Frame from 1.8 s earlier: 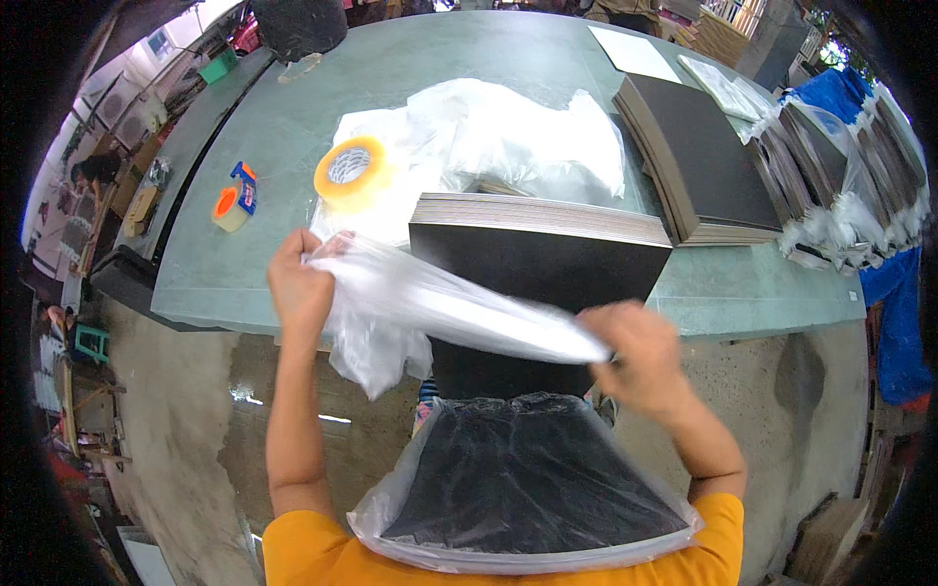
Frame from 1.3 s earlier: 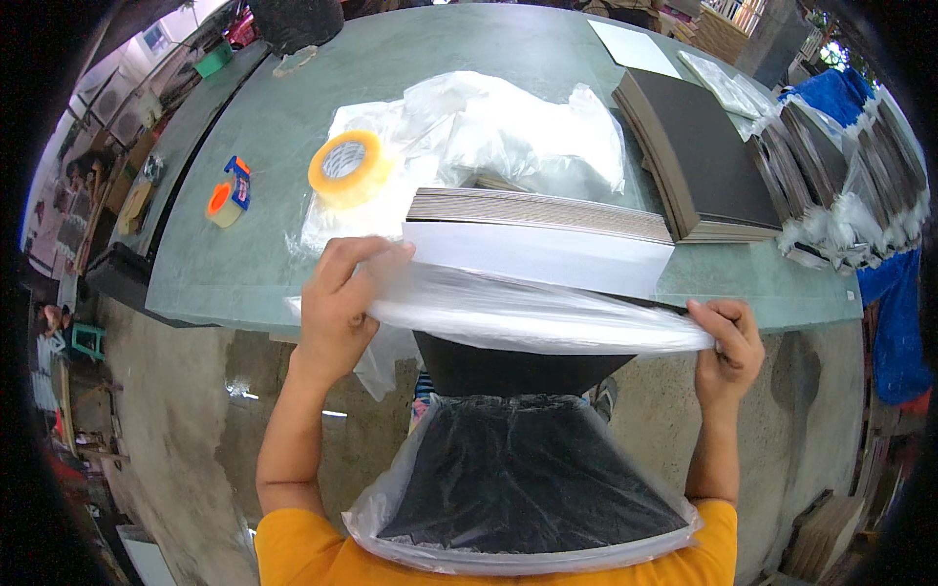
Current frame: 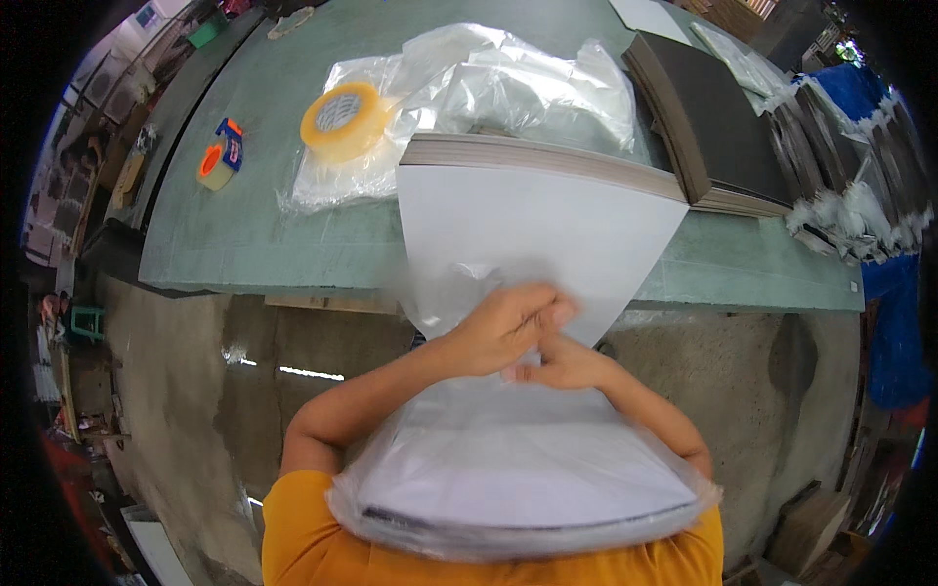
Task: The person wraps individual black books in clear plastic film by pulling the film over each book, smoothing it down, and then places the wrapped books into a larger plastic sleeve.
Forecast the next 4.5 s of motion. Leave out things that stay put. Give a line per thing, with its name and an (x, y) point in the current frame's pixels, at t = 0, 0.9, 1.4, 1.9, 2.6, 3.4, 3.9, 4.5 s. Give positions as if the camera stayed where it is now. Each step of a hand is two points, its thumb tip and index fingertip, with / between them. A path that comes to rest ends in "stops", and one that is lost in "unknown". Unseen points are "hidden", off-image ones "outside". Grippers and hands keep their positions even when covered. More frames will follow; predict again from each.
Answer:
clear plastic bag: (466, 297) (469, 286) (550, 343) (552, 301) (577, 334) (546, 305) (604, 340) (498, 248)
left hand: (552, 331)/(551, 322) (443, 185)/(435, 179) (542, 309)/(529, 301) (520, 287)/(493, 270) (558, 318)/(551, 297) (514, 262)/(500, 244) (344, 207)/(338, 228) (511, 322)/(508, 289)
right hand: (514, 376)/(509, 347) (574, 372)/(565, 359) (645, 247)/(635, 238) (579, 302)/(580, 312) (566, 333)/(568, 308) (589, 301)/(590, 311) (624, 300)/(619, 300) (591, 324)/(591, 313)

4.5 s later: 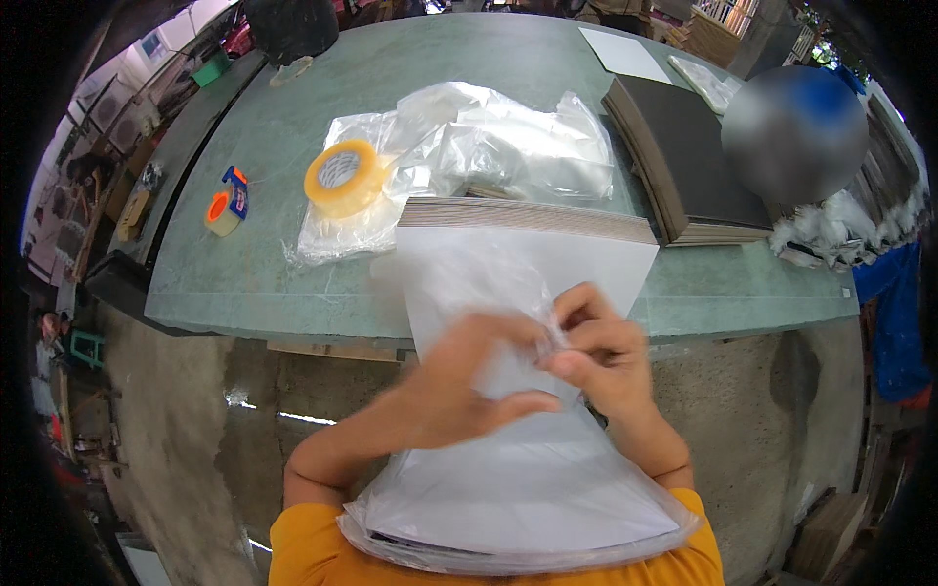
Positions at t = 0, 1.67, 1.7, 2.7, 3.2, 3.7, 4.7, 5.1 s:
clear plastic bag: (484, 300) (578, 304) (542, 298) (486, 384) (490, 498) (520, 496) stops
clear plastic bag: hidden hidden hidden hidden hidden hidden (519, 112) (323, 183)
black and white board: (528, 286) (528, 286) (528, 286) (486, 387) (491, 501) (520, 496) stops
left hand: (498, 364)/(494, 335) (421, 367)/(409, 369) (392, 328)/(383, 327) (402, 385)/(409, 382) (437, 469)/(451, 468) (380, 165)/(378, 162) (472, 82)/(469, 90) (440, 228)/(439, 189)
right hand: (565, 362)/(567, 352) (686, 285)/(696, 252) (667, 300)/(672, 263) (569, 400)/(573, 390) (564, 471)/(545, 467) (626, 526)/(585, 505) (507, 461)/(486, 442) (505, 457)/(487, 435)

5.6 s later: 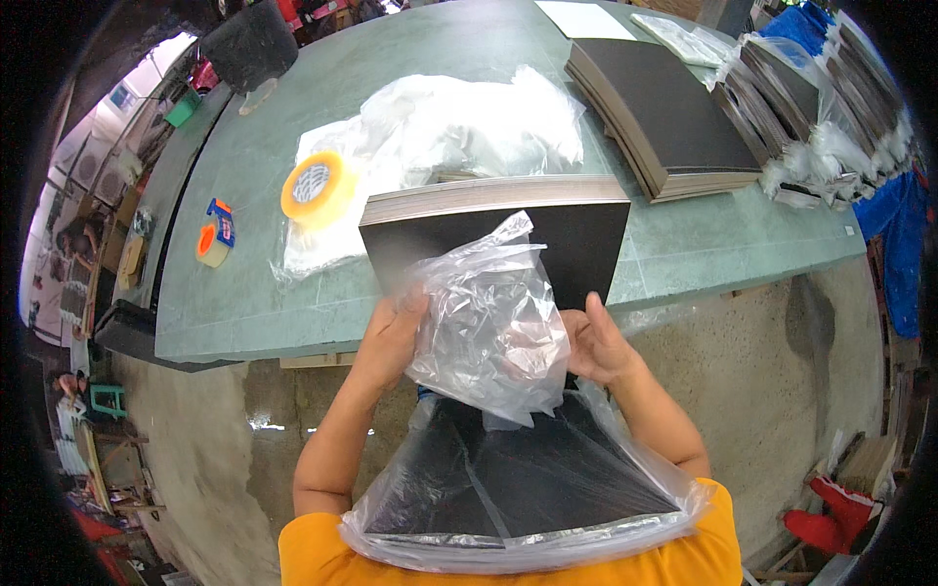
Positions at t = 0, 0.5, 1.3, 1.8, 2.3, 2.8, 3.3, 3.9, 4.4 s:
clear plastic bag: (491, 322) (480, 315) (470, 321) (455, 302) (498, 342) (503, 422) (514, 311) (464, 310) (525, 439)
clear plastic bag: hidden hidden hidden (417, 370) (354, 297) (386, 318) (381, 330) (364, 353) (394, 367)
black and white board: (564, 264) (564, 264) (564, 264) (564, 264) (564, 264) (564, 264) (564, 264) (490, 357) (529, 439)
left hand: (424, 284)/(442, 294) (523, 347)/(522, 317) (360, 289)/(356, 299) (373, 305)/(365, 311) (518, 369)/(524, 360) (394, 400)/(418, 400) (413, 400)/(405, 389) (341, 313)/(352, 281) (433, 407)/(441, 401)
right hand: (575, 294)/(521, 324) (546, 319)/(543, 321) (573, 298)/(561, 312) (579, 296)/(574, 322) (542, 349)/(530, 319) (566, 435)/(566, 435) (644, 268)/(637, 249) (669, 300)/(672, 276) (591, 380)/(587, 374)

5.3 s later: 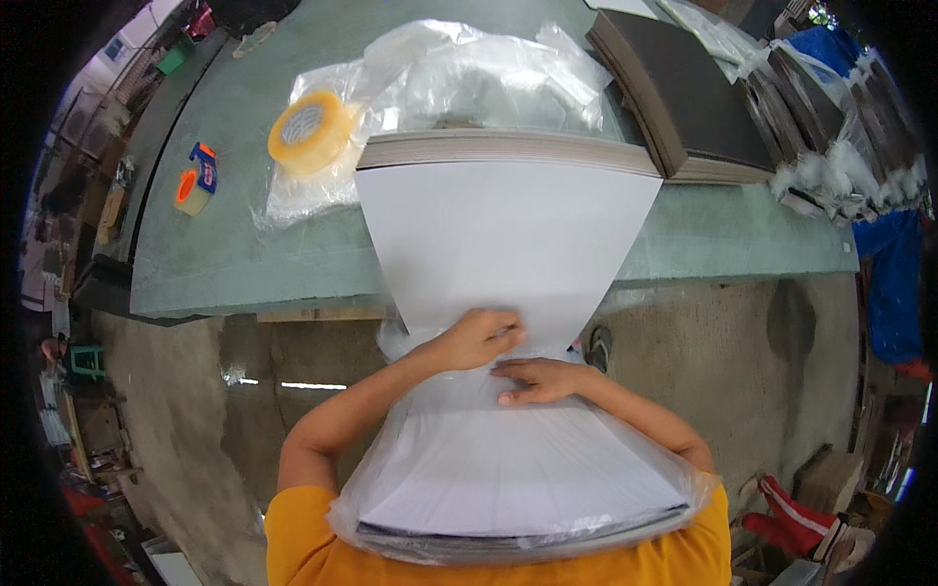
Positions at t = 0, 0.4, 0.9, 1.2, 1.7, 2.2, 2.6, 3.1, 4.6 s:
clear plastic bag: (418, 344) (509, 299) (511, 278) (433, 285) (535, 312) (517, 341) (473, 285) (490, 240) (559, 327)
left hand: (519, 336)/(512, 339) (509, 256)/(503, 245) (522, 312)/(504, 304) (344, 247)/(338, 260) (523, 349)/(497, 321) (507, 329)/(499, 306) (387, 254)/(384, 263) (509, 321)/(489, 314) (531, 346)/(537, 308)
right hand: (505, 398)/(500, 374) (538, 340)/(530, 312) (555, 311)/(566, 324) (641, 271)/(633, 308) (528, 316)/(523, 308) (559, 325)/(559, 315) (625, 291)/(615, 311) (525, 290)/(524, 288) (583, 381)/(615, 184)

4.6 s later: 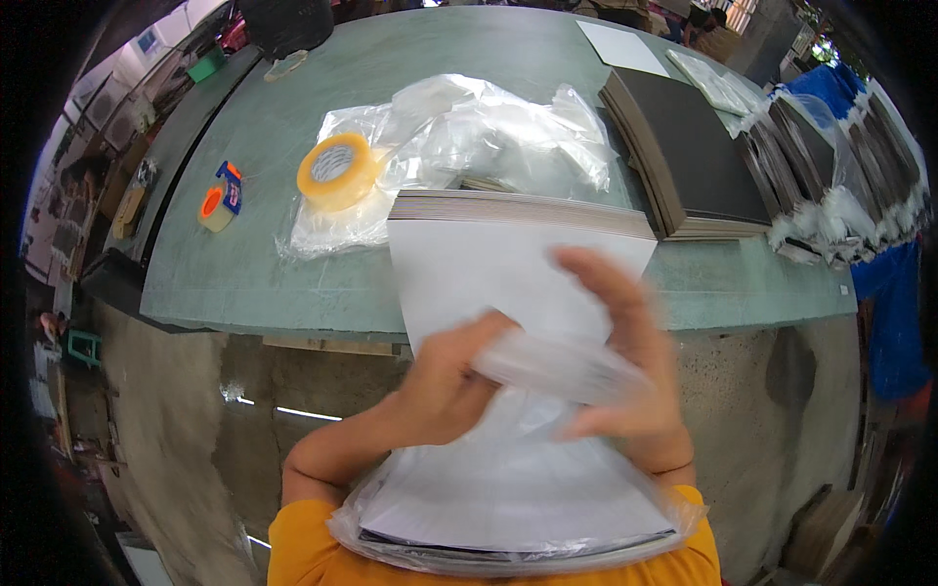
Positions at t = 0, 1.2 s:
clear plastic bag: (557, 369) (588, 415)
left hand: (532, 386)/(539, 353) (438, 422)/(450, 430)
right hand: (574, 413)/(610, 253) (581, 458)/(541, 435)

